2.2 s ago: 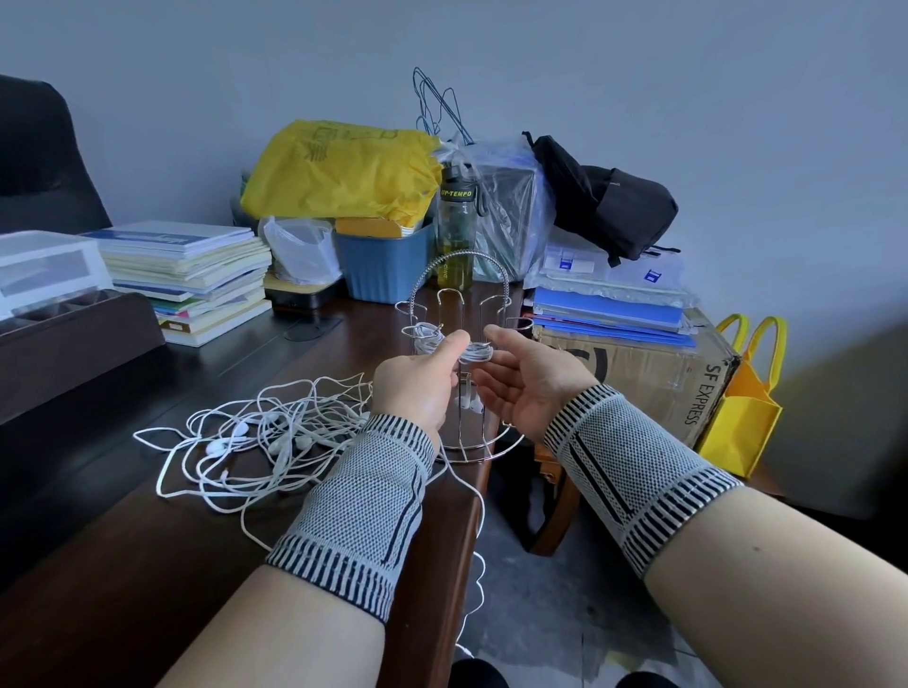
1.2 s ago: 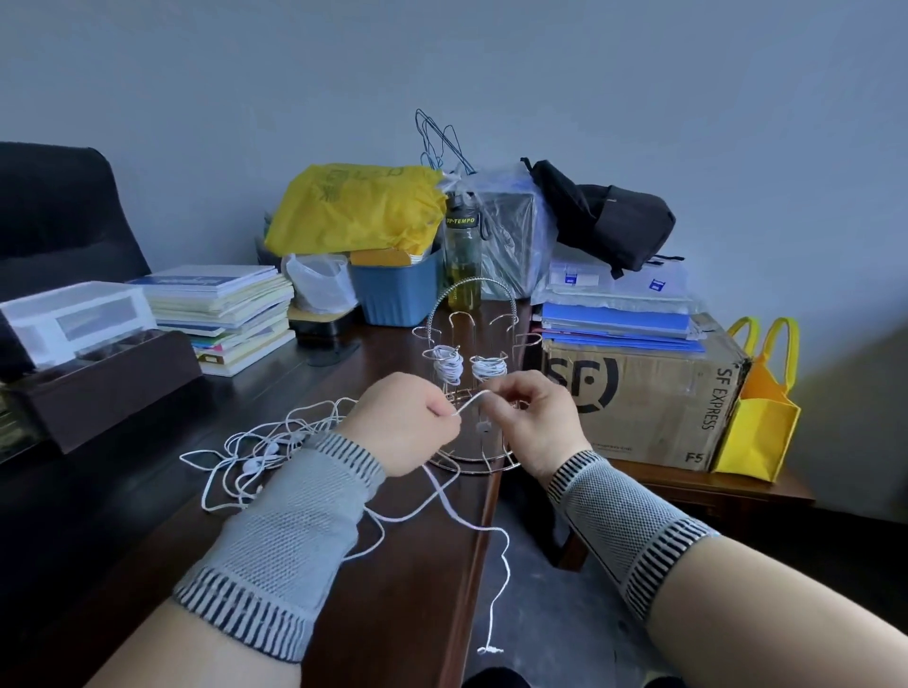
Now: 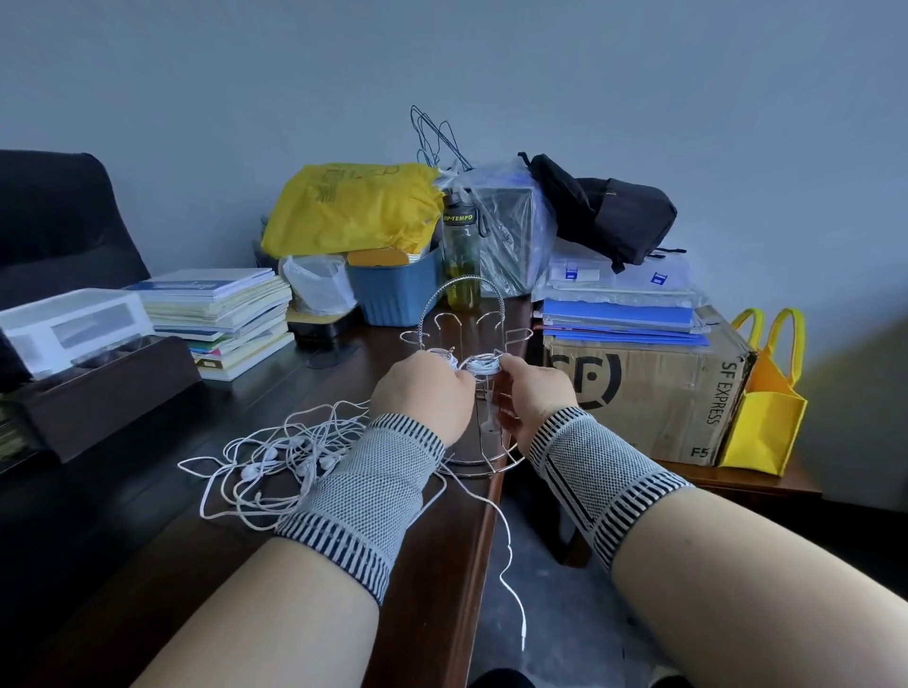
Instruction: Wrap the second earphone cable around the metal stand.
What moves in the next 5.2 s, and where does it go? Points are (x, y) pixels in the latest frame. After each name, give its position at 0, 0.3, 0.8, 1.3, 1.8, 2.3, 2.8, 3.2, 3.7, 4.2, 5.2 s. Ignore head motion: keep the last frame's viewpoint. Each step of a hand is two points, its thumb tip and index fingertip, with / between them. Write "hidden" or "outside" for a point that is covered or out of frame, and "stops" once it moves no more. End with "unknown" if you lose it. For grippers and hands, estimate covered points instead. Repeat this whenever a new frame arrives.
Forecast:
white earphone cable: (482, 369) (483, 373) (476, 371) (480, 369) (479, 372) (475, 373) (470, 374) (470, 379) (466, 386) (469, 380) (484, 389)
left hand: (450, 364)/(450, 405) (459, 395)/(445, 431) (459, 412)/(477, 393) (454, 397)/(476, 379) (453, 413)/(471, 402) (443, 423)/(458, 411) (437, 407)/(449, 405) (446, 422)/(470, 426) (463, 415)/(494, 425) (458, 389)/(451, 417) (491, 350)/(497, 364)
right hand: (500, 360)/(497, 380) (503, 363)/(504, 382) (487, 409)/(462, 379) (480, 397)/(482, 382) (495, 340)/(497, 383) (484, 337)/(493, 370) (480, 356)/(490, 371) (490, 364)/(493, 374) (486, 401)/(476, 391) (462, 413)/(461, 403) (489, 374)/(495, 387)

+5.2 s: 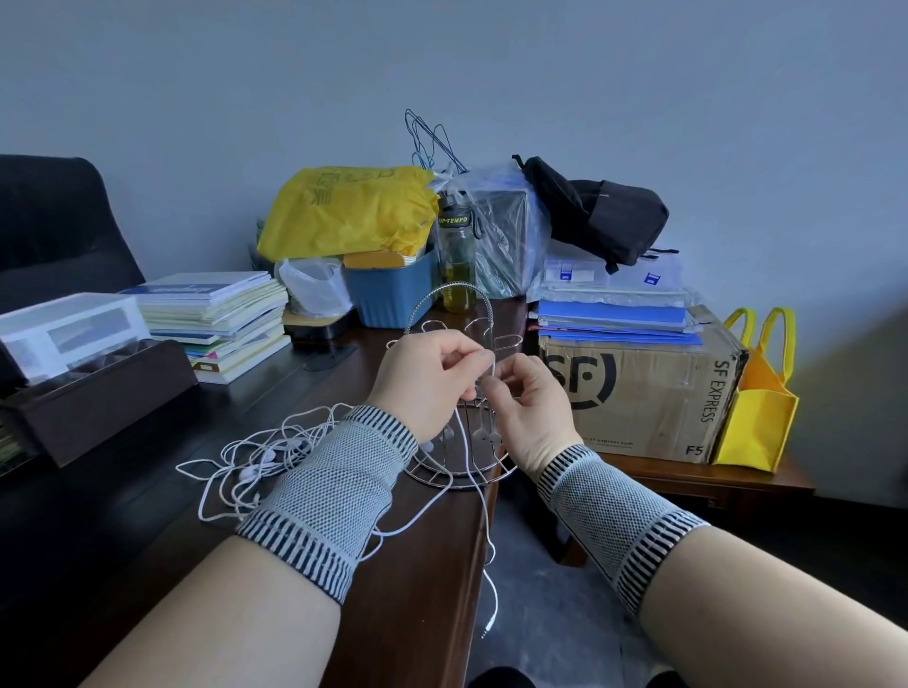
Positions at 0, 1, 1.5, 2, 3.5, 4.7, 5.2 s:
white earphone cable: (480, 389) (469, 383) (469, 384) (469, 383) (463, 380) (453, 380) (447, 384)
left hand: (486, 350)/(492, 364) (439, 371)/(464, 397) (452, 387)/(447, 426) (451, 403)/(466, 399) (430, 356)/(443, 401) (432, 366)/(435, 409) (418, 382)/(425, 389)
right hand: (485, 375)/(491, 387) (491, 362)/(484, 392) (492, 379)/(491, 382) (475, 405)/(456, 385) (478, 361)/(475, 375) (464, 360)/(462, 368) (469, 371)/(466, 385)

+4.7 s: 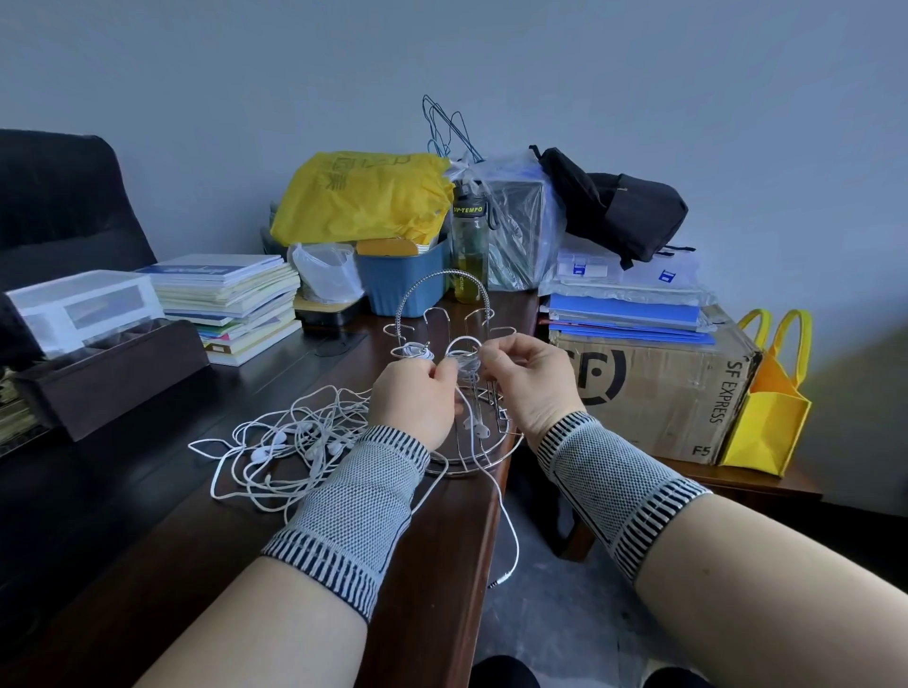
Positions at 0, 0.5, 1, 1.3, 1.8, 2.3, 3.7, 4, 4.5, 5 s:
left hand: (446, 354)/(448, 397) (433, 369)/(440, 376) (433, 355)/(460, 397) (462, 367)/(476, 378) (467, 371)/(476, 372) (473, 435)/(477, 456) (435, 343)/(464, 382) (434, 343)/(456, 388) (457, 382)/(465, 410) (457, 407)/(452, 449)
right hand: (478, 349)/(477, 357) (484, 360)/(480, 374) (464, 387)/(467, 397) (473, 377)/(466, 387) (458, 391)/(466, 409) (485, 392)/(483, 393) (505, 346)/(504, 359) (497, 344)/(498, 367) (490, 357)/(498, 366) (494, 366)/(494, 362)

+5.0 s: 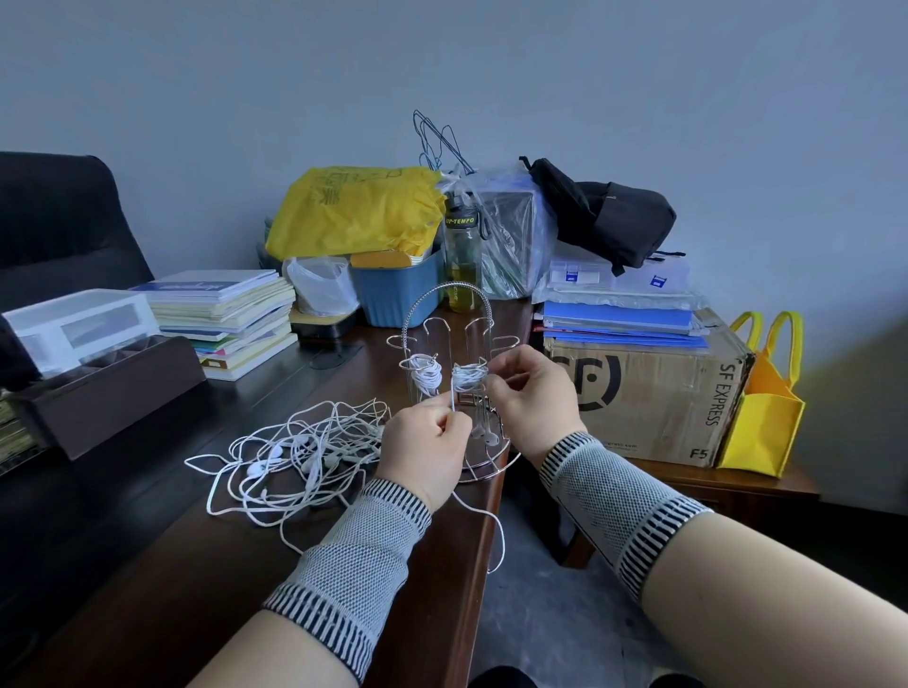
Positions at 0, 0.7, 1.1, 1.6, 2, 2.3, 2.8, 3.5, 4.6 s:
left hand: (450, 417)/(445, 459) (462, 403)/(453, 432) (458, 381)/(459, 389) (449, 344)/(448, 362) (444, 365)/(438, 402) (442, 378)/(442, 415) (460, 407)/(463, 412) (458, 377)/(466, 376) (437, 392)/(462, 419)
right hand: (486, 376)/(486, 372) (465, 407)/(462, 396) (484, 381)/(488, 388) (488, 362)/(487, 377) (481, 355)/(483, 378) (483, 355)/(483, 373) (493, 386)/(494, 390) (467, 387)/(471, 392) (480, 363)/(484, 376)

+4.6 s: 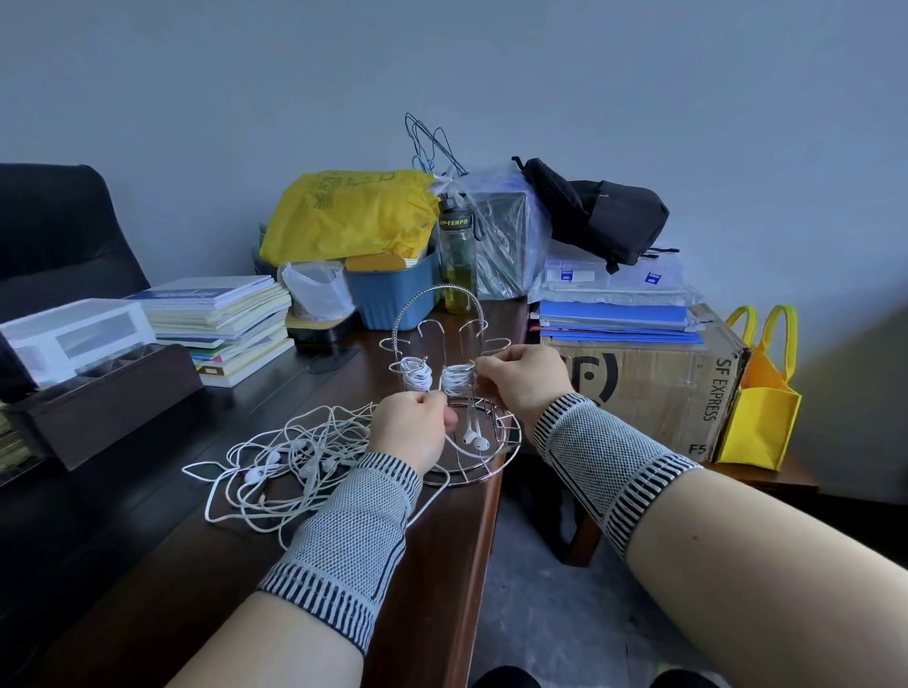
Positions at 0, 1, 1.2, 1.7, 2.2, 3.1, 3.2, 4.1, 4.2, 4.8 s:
white earphone cable: (458, 380) (460, 378) (462, 382) (454, 388) (461, 388) (462, 391) (466, 401) (467, 386) stops
left hand: (433, 394)/(458, 421) (457, 388)/(466, 414) (430, 389)/(437, 382) (450, 382)/(452, 376) (458, 382)/(456, 383) (461, 382)/(460, 392) (463, 384)/(464, 396) (461, 374)/(473, 386) stops
right hand: (475, 364)/(479, 377) (472, 403)/(483, 412) (483, 392)/(489, 401) (483, 388)/(486, 397) (494, 386)/(494, 394) (431, 353)/(448, 364) (427, 366)/(437, 377) (481, 393)/(487, 400) (479, 397)/(485, 396) (473, 383)/(477, 388)

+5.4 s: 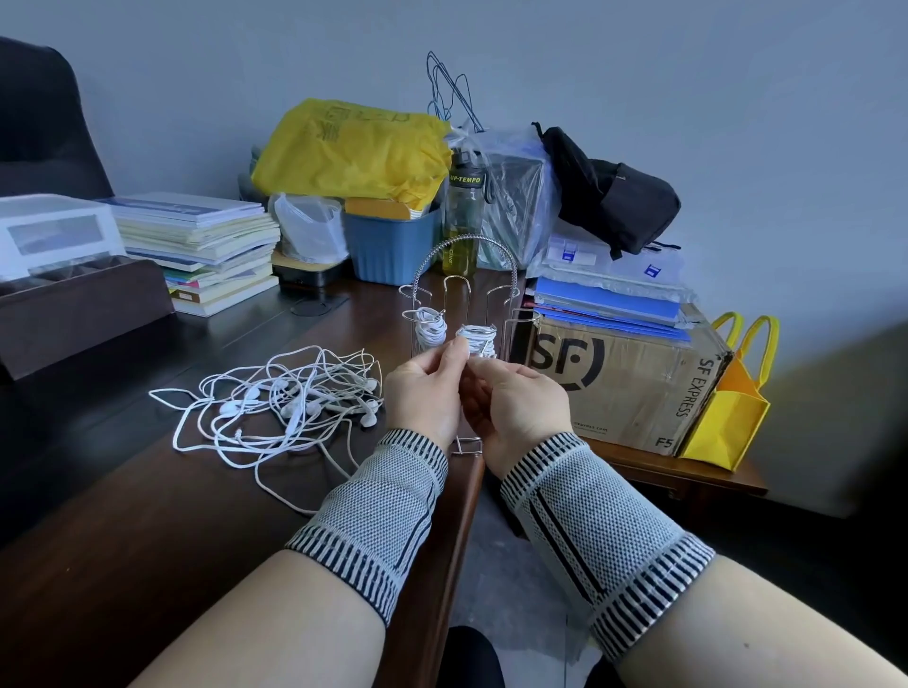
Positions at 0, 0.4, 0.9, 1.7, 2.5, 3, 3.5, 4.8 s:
left hand: (467, 334)/(473, 344) (464, 335)/(473, 344) (466, 334)/(474, 346) (467, 333)/(479, 348) (465, 336)/(472, 345) (474, 324)/(486, 350) (463, 321)/(475, 357) (452, 375)/(473, 367)
right hand: (462, 360)/(468, 364) (463, 364)/(467, 367) (477, 357)/(477, 362) (483, 346)/(487, 350) (480, 312)/(480, 329) (509, 323)/(497, 366) (489, 313)/(485, 362) (517, 380)/(512, 382)

